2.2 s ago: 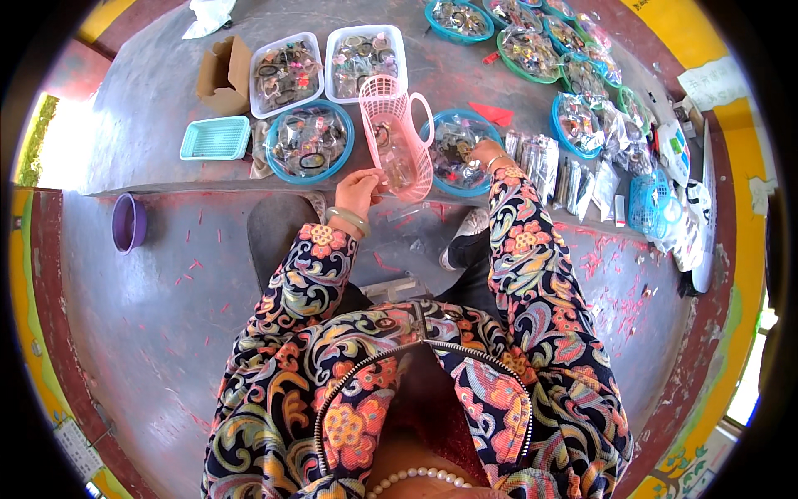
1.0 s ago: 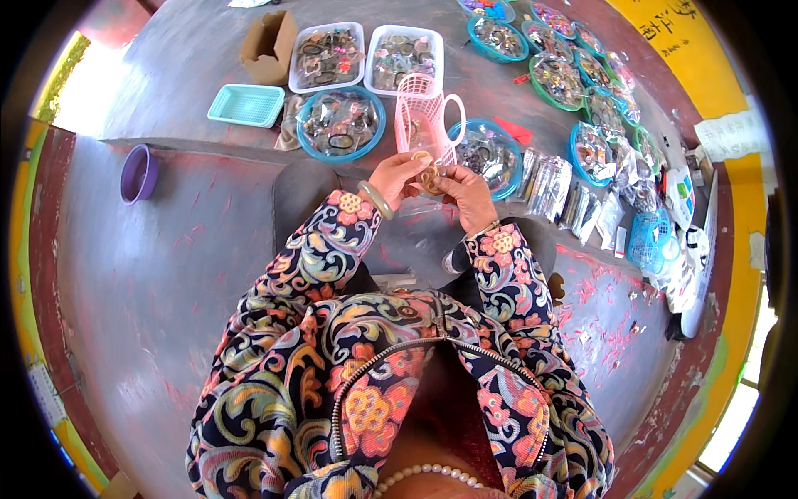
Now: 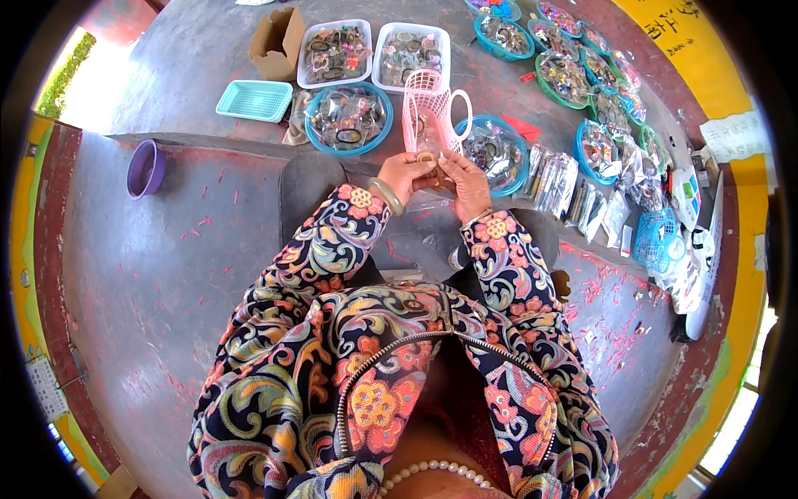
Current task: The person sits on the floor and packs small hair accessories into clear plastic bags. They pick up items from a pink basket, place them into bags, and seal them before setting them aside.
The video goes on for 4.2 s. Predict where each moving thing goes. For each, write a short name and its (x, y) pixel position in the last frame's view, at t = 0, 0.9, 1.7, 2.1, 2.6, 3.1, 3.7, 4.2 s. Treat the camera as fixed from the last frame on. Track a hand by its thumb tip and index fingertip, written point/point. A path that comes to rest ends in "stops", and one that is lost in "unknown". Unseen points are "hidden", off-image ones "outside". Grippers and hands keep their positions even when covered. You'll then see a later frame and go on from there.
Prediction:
left hand: (429, 161)/(435, 160) (419, 148)/(425, 154) (426, 156)/(430, 156) (426, 160)/(431, 158) (430, 164)/(433, 159) (425, 160)/(426, 154) stops

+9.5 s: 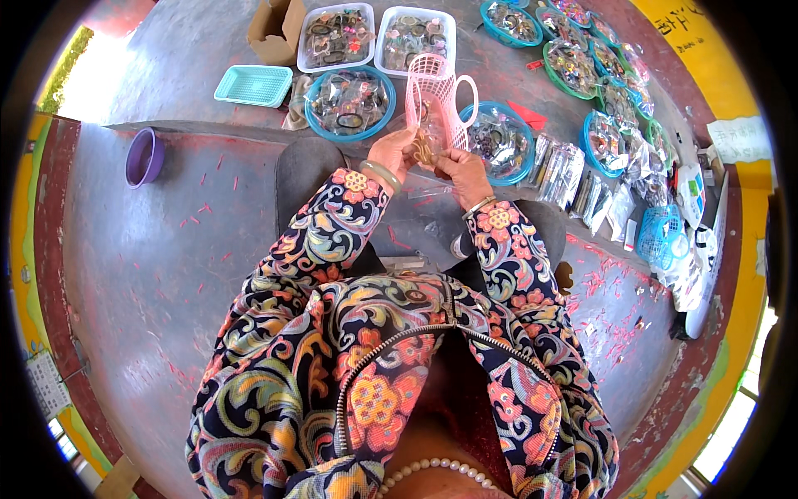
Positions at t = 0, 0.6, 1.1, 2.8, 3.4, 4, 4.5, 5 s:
clear bag of tan hair ties: (423, 148) (438, 151) (435, 119) (427, 113) stops
clear bag of black beaded hair ties: hidden hidden hidden hidden (450, 137) (419, 161) (421, 157) (430, 162)
left hand: (411, 128)/(421, 131) (422, 143)/(427, 146) (416, 148)/(421, 147) (410, 150)/(416, 152) (431, 144)/(437, 141) (412, 162)/(416, 157) (414, 160)/(416, 162) (420, 168)/(423, 169)
right hand: (434, 158)/(434, 164) (453, 155)/(454, 155) (446, 112)/(450, 119) (504, 134)/(505, 140) (463, 150)/(462, 149) (431, 166)/(431, 165) (427, 163)/(426, 160) (433, 158)/(435, 163)

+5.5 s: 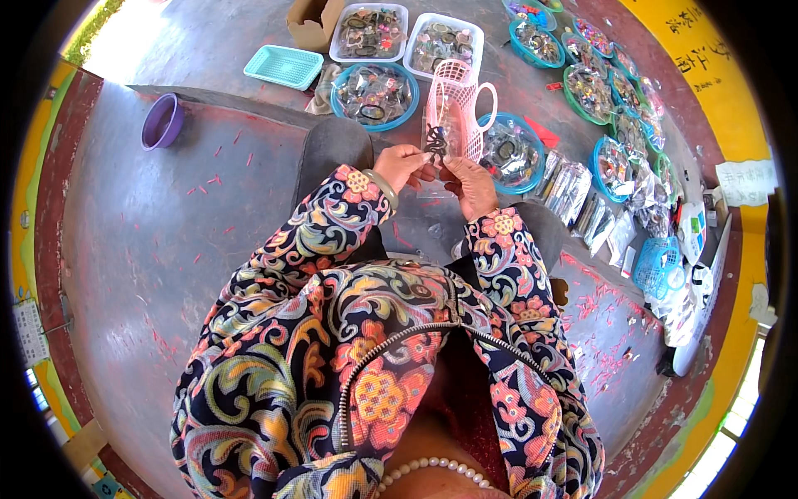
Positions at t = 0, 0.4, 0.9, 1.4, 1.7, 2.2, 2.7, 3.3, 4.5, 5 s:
clear bag of black beaded hair ties: (436, 142) (435, 140) (438, 142) (435, 144) (431, 146) (435, 151) (436, 156) (438, 162) (446, 159) (436, 141)
left hand: (428, 155)/(429, 163) (432, 159)/(435, 164) (432, 165)/(431, 168) (438, 170)/(435, 172) (437, 172)/(432, 174) (437, 179)/(432, 180) (441, 184)/(434, 187) (443, 189)/(436, 192) (440, 174)/(440, 180) (431, 161)/(434, 163)

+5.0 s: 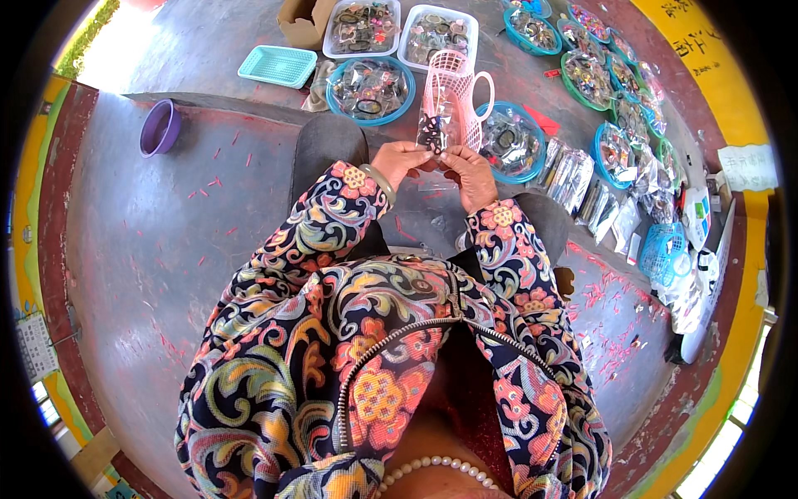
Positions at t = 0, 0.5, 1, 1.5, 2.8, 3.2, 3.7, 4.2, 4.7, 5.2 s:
clear bag of black beaded hair ties: (433, 132) (435, 136) (423, 153) (434, 138) hidden hidden hidden hidden hidden hidden
clear bag of hair ties with red ornament: hidden hidden hidden hidden hidden hidden hidden (543, 125) (447, 159) (439, 161)
left hand: (429, 153)/(432, 155) (428, 157)/(432, 159) (426, 146)/(424, 145) (415, 138)/(420, 138) (421, 155)/(430, 158) (419, 158)/(427, 162) (422, 161)/(429, 165) (426, 160)/(432, 166) (427, 141)/(439, 158) (431, 162)/(433, 156)
right hand: (446, 155)/(443, 157) (446, 157)/(446, 160) (435, 170)/(434, 172) (452, 157)/(449, 158) (545, 122)/(540, 123) (524, 162)/(518, 158) (517, 163)/(515, 163) (546, 131)/(546, 135) (466, 165)/(461, 155) (447, 166)/(446, 154)

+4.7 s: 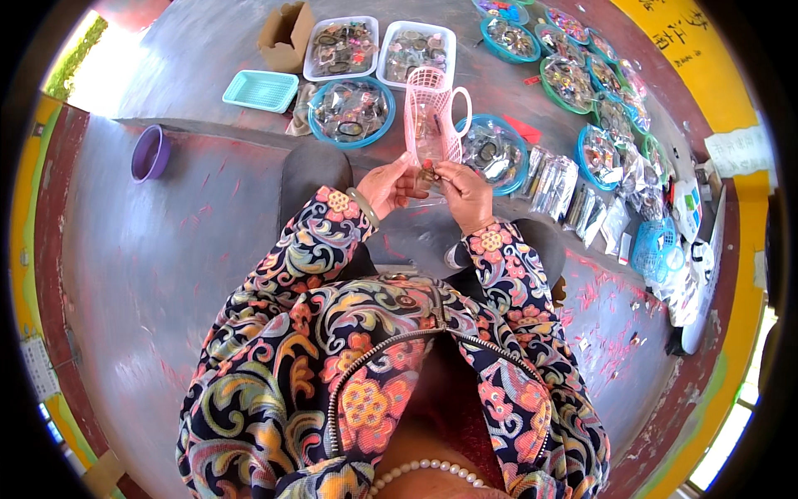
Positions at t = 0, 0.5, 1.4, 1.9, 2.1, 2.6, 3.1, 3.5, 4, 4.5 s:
clear bag of hair ties with red ornament: (428, 176) (421, 177) (420, 179) (401, 170) (397, 166) (398, 165) (396, 164) (397, 167) (410, 159) (412, 168)
left hand: (408, 160)/(421, 175) (414, 179)/(415, 173) (414, 174)/(413, 170) (403, 165)/(401, 164) (400, 162)/(397, 163) (400, 162)/(397, 165) (400, 158)/(407, 163) (401, 162)/(409, 163) (409, 170)/(413, 168) (412, 183)/(417, 180)
right hand: (447, 180)/(442, 171) (429, 182)/(428, 170) (422, 176)/(421, 176) (417, 181)/(414, 182) (416, 183)/(416, 187) (414, 187)/(417, 191) (413, 188)/(413, 190) (413, 188)/(411, 191) (421, 179)/(424, 184) (424, 171)/(423, 172)

